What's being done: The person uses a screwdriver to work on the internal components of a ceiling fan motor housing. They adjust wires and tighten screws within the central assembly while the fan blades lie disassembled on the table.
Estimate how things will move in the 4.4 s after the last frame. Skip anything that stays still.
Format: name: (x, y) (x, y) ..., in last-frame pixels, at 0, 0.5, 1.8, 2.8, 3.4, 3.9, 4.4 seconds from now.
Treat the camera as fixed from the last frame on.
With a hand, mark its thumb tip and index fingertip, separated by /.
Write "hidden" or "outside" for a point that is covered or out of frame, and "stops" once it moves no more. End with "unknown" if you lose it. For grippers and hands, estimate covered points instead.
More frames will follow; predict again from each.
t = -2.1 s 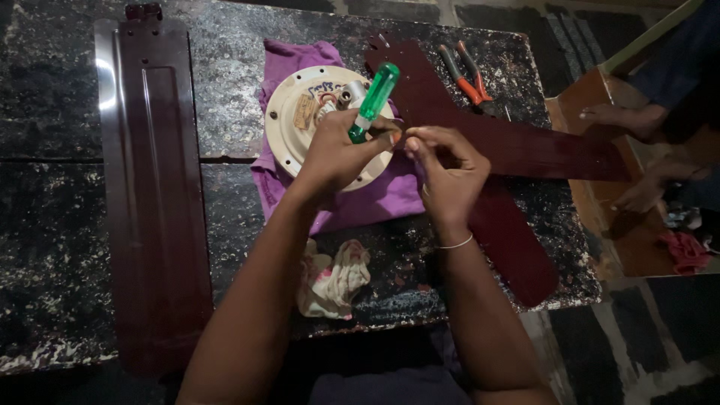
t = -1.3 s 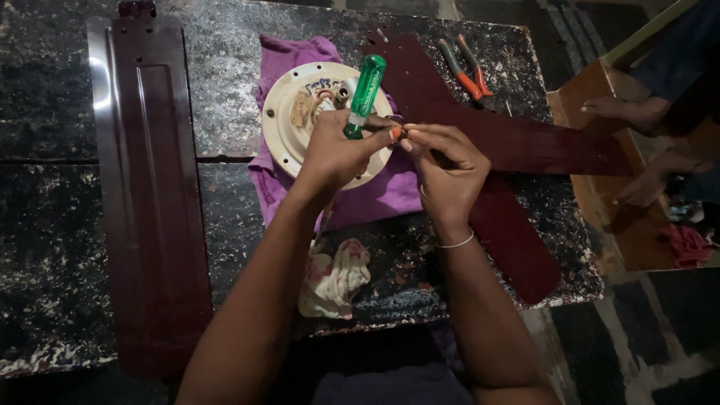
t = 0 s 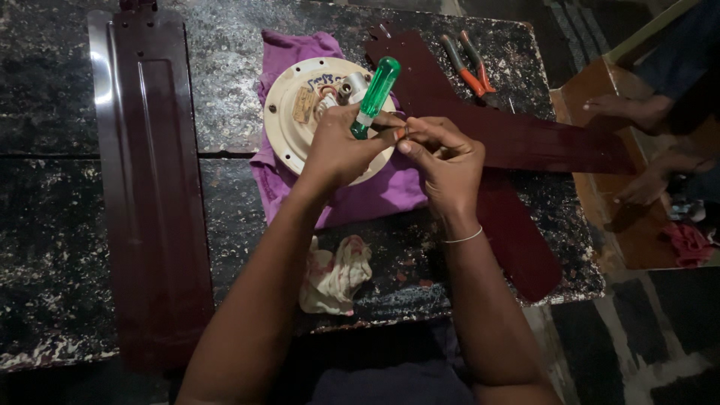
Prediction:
green-handled screwdriver: (360, 129) (361, 128) (359, 131) (348, 125) (335, 117) stops
small dark screw: (406, 132) (407, 131) (405, 136) (389, 145) (360, 173) hidden hidden
left hand: (400, 133)/(393, 127) (401, 131)/(399, 124) (397, 137)/(398, 131) (388, 128)/(388, 121) (381, 108)/(383, 100) (380, 106)/(378, 97) (378, 104)/(377, 97)
right hand: (401, 144)/(409, 122) (406, 142)/(413, 123) (402, 146)/(410, 133) (392, 159)/(394, 144) (379, 176)/(365, 168) (370, 181)/(357, 177) (373, 182)/(357, 172)

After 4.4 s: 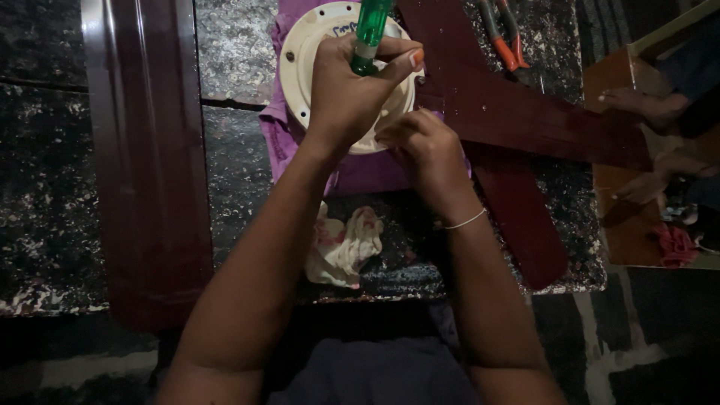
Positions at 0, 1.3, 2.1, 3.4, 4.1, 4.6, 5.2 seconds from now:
green-handled screwdriver: (362, 64) outside (476, 54) (448, 56) (450, 70) (444, 62) (478, 75)
left hand: (418, 55)/(417, 46) (347, 18)/(366, 10) (389, 147)/(368, 134) (376, 140)/(370, 131) stops
right hand: (394, 145)/(379, 132) (449, 51)/outside (430, 86)/(446, 61) (408, 93)/(424, 64) (404, 100)/(422, 77) (397, 78)/(415, 75) (405, 111)/(402, 78)

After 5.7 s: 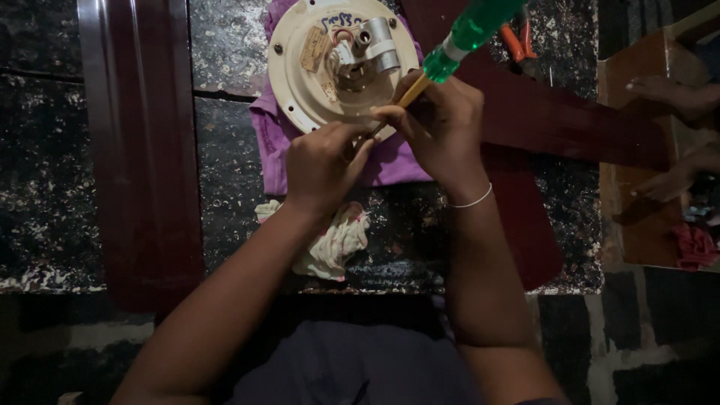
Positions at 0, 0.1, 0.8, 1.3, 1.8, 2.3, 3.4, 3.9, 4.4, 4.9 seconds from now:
green-handled screwdriver: (440, 65) (441, 70) (474, 117) (464, 98) (456, 88) (422, 98) (424, 89) (417, 81) (406, 95) (422, 90)
left hand: (372, 144)/(370, 128) (372, 143)/(369, 129) (371, 143)/(371, 130) (378, 144)/(377, 126) (371, 147)/(381, 124) (384, 166)/(385, 120) (385, 137)/(388, 113) (378, 135)/(389, 106) (384, 132)/(393, 102) (383, 139)/(392, 106)
right hand: (376, 108)/(399, 96) (384, 104)/(388, 91) (403, 109)/(406, 82) (389, 104)/(400, 99) (408, 105)/(418, 90) (391, 107)/(395, 89) (393, 106)/(396, 95) (411, 102)/(410, 86) (388, 104)/(396, 76) (401, 105)/(409, 84)

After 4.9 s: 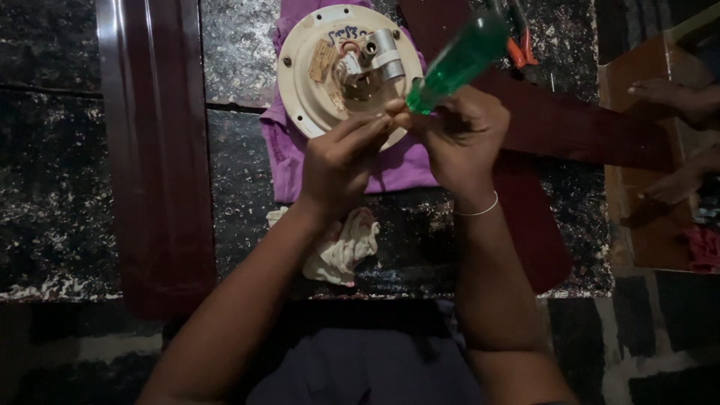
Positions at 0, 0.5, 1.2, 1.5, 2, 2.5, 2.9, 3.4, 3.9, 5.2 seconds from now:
green-handled screwdriver: (420, 98) (406, 97) (420, 107) (413, 90) (405, 100) (413, 90) (413, 89) (419, 81) (409, 86) (429, 92)
left hand: (384, 146)/(391, 114) (377, 143)/(385, 112) (398, 152)/(391, 125) (386, 139)/(390, 107) (386, 132)/(389, 112) (389, 128)/(394, 110) (388, 138)/(396, 113) (385, 135)/(391, 105) (383, 136)/(388, 110) (378, 141)/(391, 115)
right hand: (399, 112)/(407, 92) (396, 114)/(399, 98) (388, 126)/(397, 109) (399, 107)/(396, 92) (388, 112)/(395, 99) (393, 106)/(396, 88) (389, 104)/(399, 90) (396, 100)/(402, 83) (405, 107)/(412, 66) (409, 108)/(424, 37)

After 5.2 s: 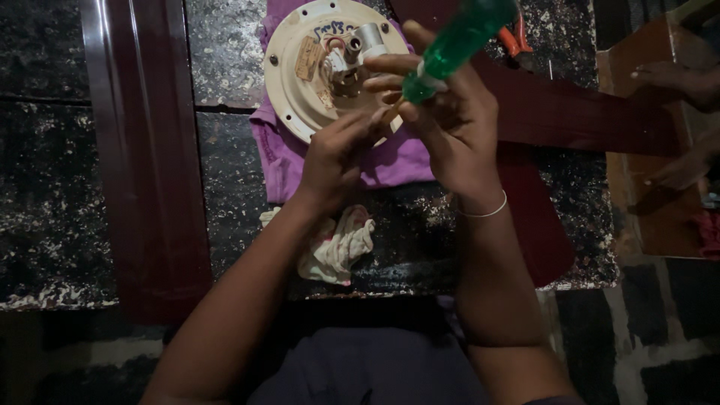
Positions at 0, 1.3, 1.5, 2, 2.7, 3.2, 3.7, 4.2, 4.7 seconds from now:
green-handled screwdriver: (419, 87) (446, 76) (440, 80) (429, 90) (425, 98) (434, 95) (435, 94) (433, 100) (426, 94)
left hand: (373, 139)/(385, 112) (253, 99)/(240, 79) (269, 100)/(257, 76) (277, 107)/(262, 73) (280, 109)/(265, 76) (281, 106)/(264, 73) (281, 107)/(266, 75) stops
right hand: (399, 103)/(412, 31) (424, 82)/(456, 10) (418, 89)/(446, 15) (409, 98)/(431, 22) (440, 95)/(452, 31) (449, 93)/(459, 40) (452, 94)/(463, 35) (443, 97)/(452, 56) (417, 95)/(429, 64)

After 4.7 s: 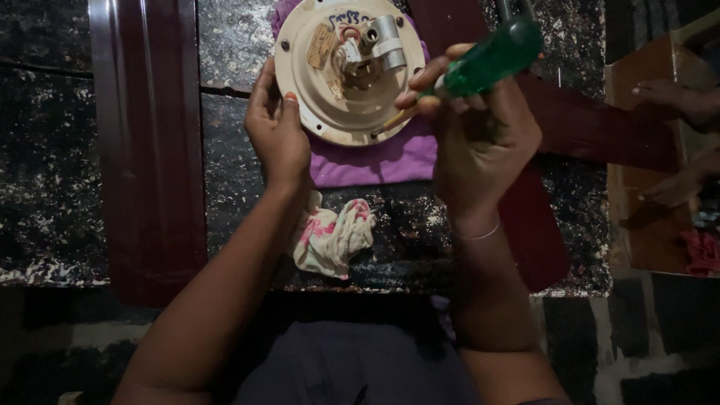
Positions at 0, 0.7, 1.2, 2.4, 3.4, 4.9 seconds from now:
green-handled screwdriver: (443, 87) (455, 75) (440, 90) (473, 72) (460, 83) (458, 83)
right hand: (434, 87)/(448, 55) (475, 66)/(493, 5) (444, 90)/(465, 42) (473, 64)/(503, 25) (461, 82)/(494, 30) (445, 82)/(487, 38)

